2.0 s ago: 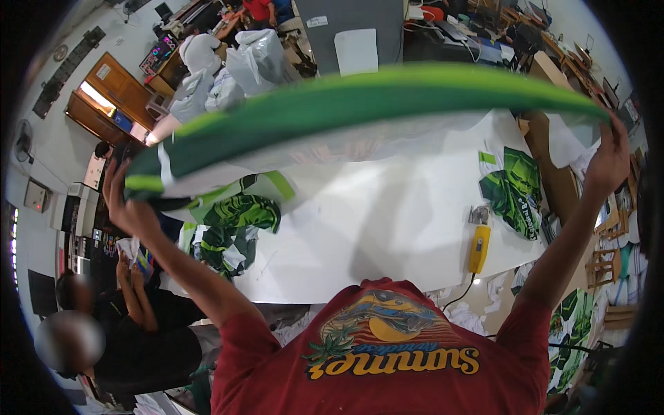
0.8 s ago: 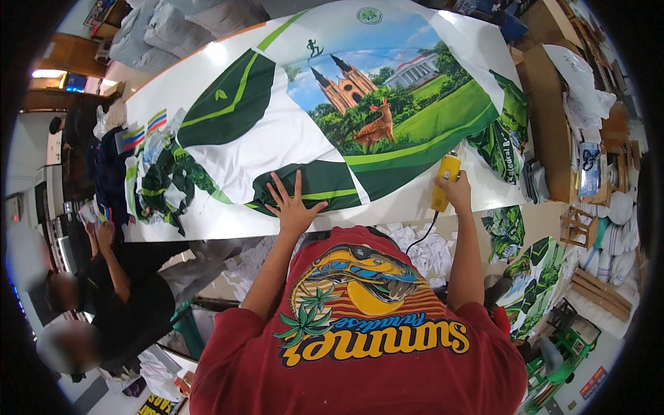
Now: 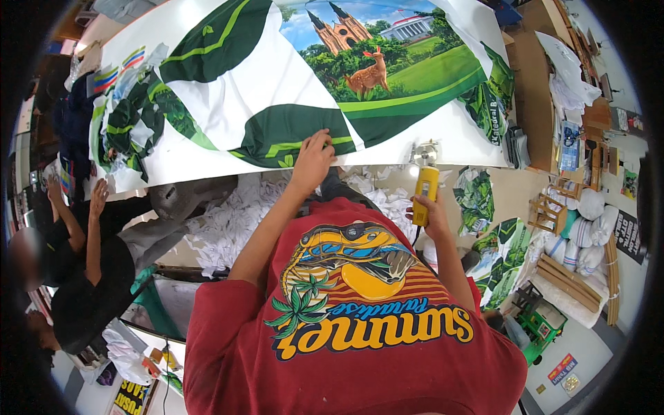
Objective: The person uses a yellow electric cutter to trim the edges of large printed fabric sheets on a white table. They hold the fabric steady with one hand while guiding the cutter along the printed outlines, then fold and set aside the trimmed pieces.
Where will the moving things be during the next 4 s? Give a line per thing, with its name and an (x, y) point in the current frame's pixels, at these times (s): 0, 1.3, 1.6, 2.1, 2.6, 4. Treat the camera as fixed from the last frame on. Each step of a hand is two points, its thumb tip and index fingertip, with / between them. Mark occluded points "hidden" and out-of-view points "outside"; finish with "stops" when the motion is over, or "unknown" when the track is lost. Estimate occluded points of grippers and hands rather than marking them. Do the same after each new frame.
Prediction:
yellow electric cutter: (425, 189) (398, 183) (397, 182) (396, 177) (390, 167) (343, 90)
landscape-printed fabric sheet: (368, 67) (363, 74) (361, 75) (363, 79) (362, 80) (362, 66)
left hand: (335, 161)/(331, 156) (350, 185)/(353, 163) (348, 185)/(354, 163) (348, 185)/(355, 163) (348, 185)/(355, 164) (314, 132)/(299, 107)
right hand: (417, 195)/(422, 188) (400, 206)/(411, 177) (398, 205)/(409, 176) (395, 201)/(407, 174) (390, 192)/(403, 166) (349, 113)/(357, 91)

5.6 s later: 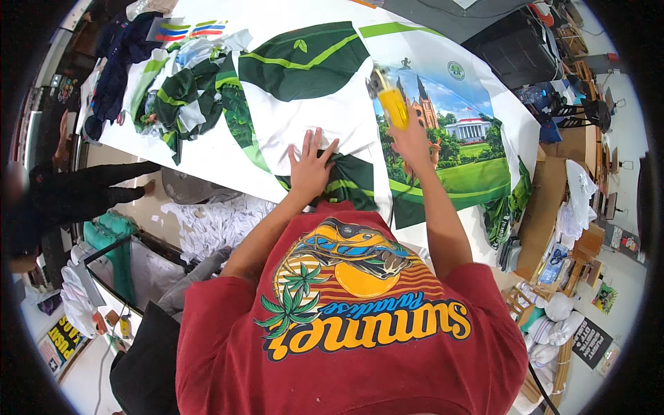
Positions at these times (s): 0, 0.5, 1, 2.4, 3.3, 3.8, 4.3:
yellow electric cutter: (391, 104) (433, 192) (418, 189) (383, 155) (390, 136) (389, 123) (385, 104)
landscape-printed fabric sheet: (431, 124) (439, 142) (444, 151) (427, 140) (435, 133) (440, 128) (437, 124)
dark green and white fabric panel: (309, 116) (305, 118) (310, 134) (297, 128) (303, 136) (304, 136) (303, 130)
left hand: (331, 167)/(336, 140) (309, 165)/(311, 145) (336, 157)/(332, 117) (339, 163)/(332, 117) stops
right hand: (392, 131)/(404, 112) (425, 214)/(436, 191) (408, 215)/(425, 197) (369, 174)/(390, 166) (383, 159)/(399, 144) (386, 145)/(399, 129) (385, 125)/(397, 108)

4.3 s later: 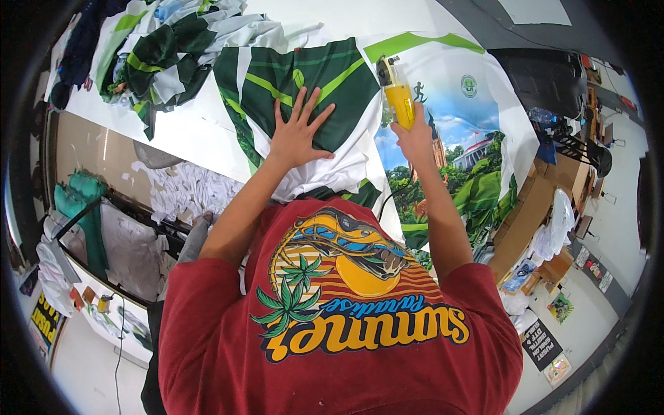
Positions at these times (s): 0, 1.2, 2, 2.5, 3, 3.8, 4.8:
yellow electric cutter: (398, 100) (450, 163) (437, 248) (420, 233) (372, 258) (382, 242) (429, 183)
landscape-printed fabric sheet: (451, 140) (455, 160) (423, 122) (410, 120) (383, 131) (381, 136) hidden
dark green and white fabric panel: (303, 119) (249, 127) (221, 86) stops
left hand: (332, 157)/(336, 105) (248, 95)/(238, 73) (325, 88)/(364, 59) (329, 164)/(336, 131) (314, 177)/(322, 139) (317, 179)/(326, 140) unknown
right hand: (393, 124)/(410, 106) (447, 175)/(444, 161) (432, 252)/(435, 245) (408, 246)/(425, 239) (358, 271)/(381, 264) (366, 252)/(386, 248) (413, 193)/(428, 193)

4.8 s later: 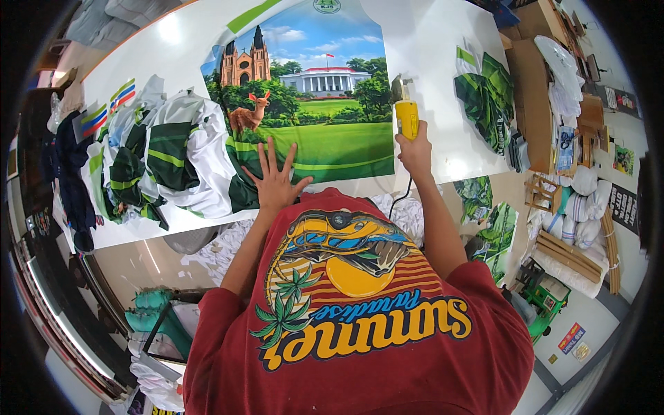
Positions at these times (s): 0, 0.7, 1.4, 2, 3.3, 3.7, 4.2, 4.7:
yellow electric cutter: (407, 115) (400, 61) (395, 19) (414, 67) (423, 153) (395, 170) (379, 151) (378, 141)
landscape-printed fabric sheet: hidden (308, 78) (299, 69) (281, 100) (314, 71) (309, 87) (296, 87) (283, 87)
right hand: (399, 134)/(414, 125) (394, 79)/(409, 73) (389, 36)/(405, 32) (404, 79)/(416, 74) (418, 175)/(434, 157) (391, 191)/(408, 169) (372, 173)/(393, 155) (367, 164)/(388, 150)

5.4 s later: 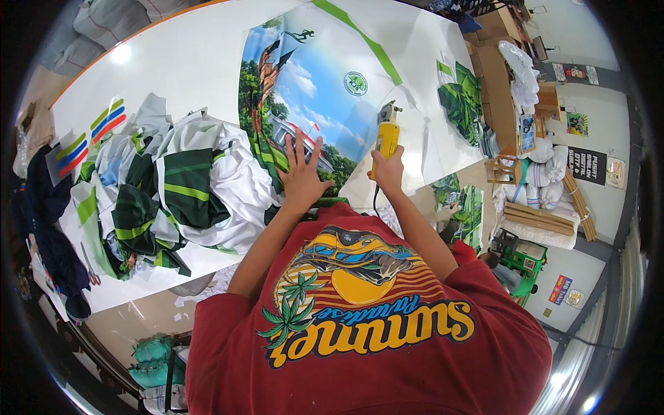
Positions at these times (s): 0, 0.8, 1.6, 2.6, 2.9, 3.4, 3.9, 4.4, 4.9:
yellow electric cutter: (387, 136) (391, 113) (399, 101) (422, 110) (421, 152) (403, 186) (401, 176) (401, 157) (399, 130)
landscape-printed fabric sheet: (316, 102) (314, 98) (314, 98) (310, 105) (307, 110) (312, 117) stops
left hand: (330, 186)/(322, 138) (333, 186)/(323, 138) (332, 186)/(322, 138) (293, 189)/(291, 148) (285, 185)/(282, 156) (339, 201)/(338, 166) unknown
right hand: (373, 152)/(390, 147) (375, 118)/(394, 123) (384, 103)/(401, 112) (413, 125)/(425, 120) (415, 171)/(427, 160) (399, 204)/(411, 186) (396, 194)/(409, 178) (396, 176)/(408, 163) (394, 149)/(406, 137)

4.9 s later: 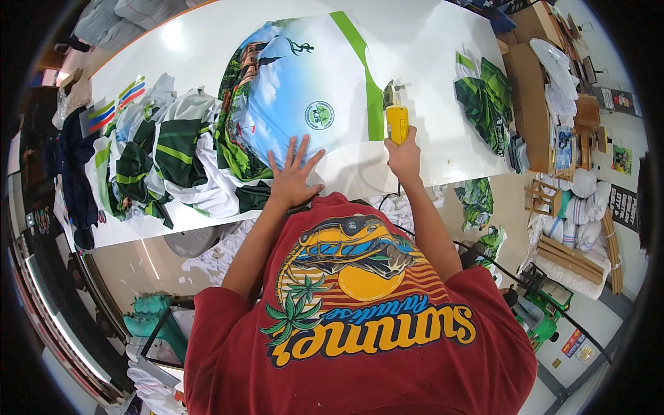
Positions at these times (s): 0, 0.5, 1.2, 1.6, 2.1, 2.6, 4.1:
yellow electric cutter: (396, 119) (400, 126) (397, 128) (391, 121) (383, 107) (379, 90) (377, 101)
landscape-printed fabric sheet: (296, 101) (290, 106) (289, 108) (289, 109) (288, 107) (287, 104) (276, 115)
left hand: (321, 189)/(323, 152) (309, 186)/(306, 160) (306, 183)/(303, 162) (306, 185)/(302, 161) (299, 154)/(292, 128) (297, 149)/(291, 121) (266, 167)/(266, 136)
right hand: (388, 139)/(406, 129) (395, 148)/(409, 134) (397, 148)/(407, 128) (390, 143)/(402, 125) (376, 129)/(393, 117) (367, 110)/(386, 105) (368, 121)/(387, 111)

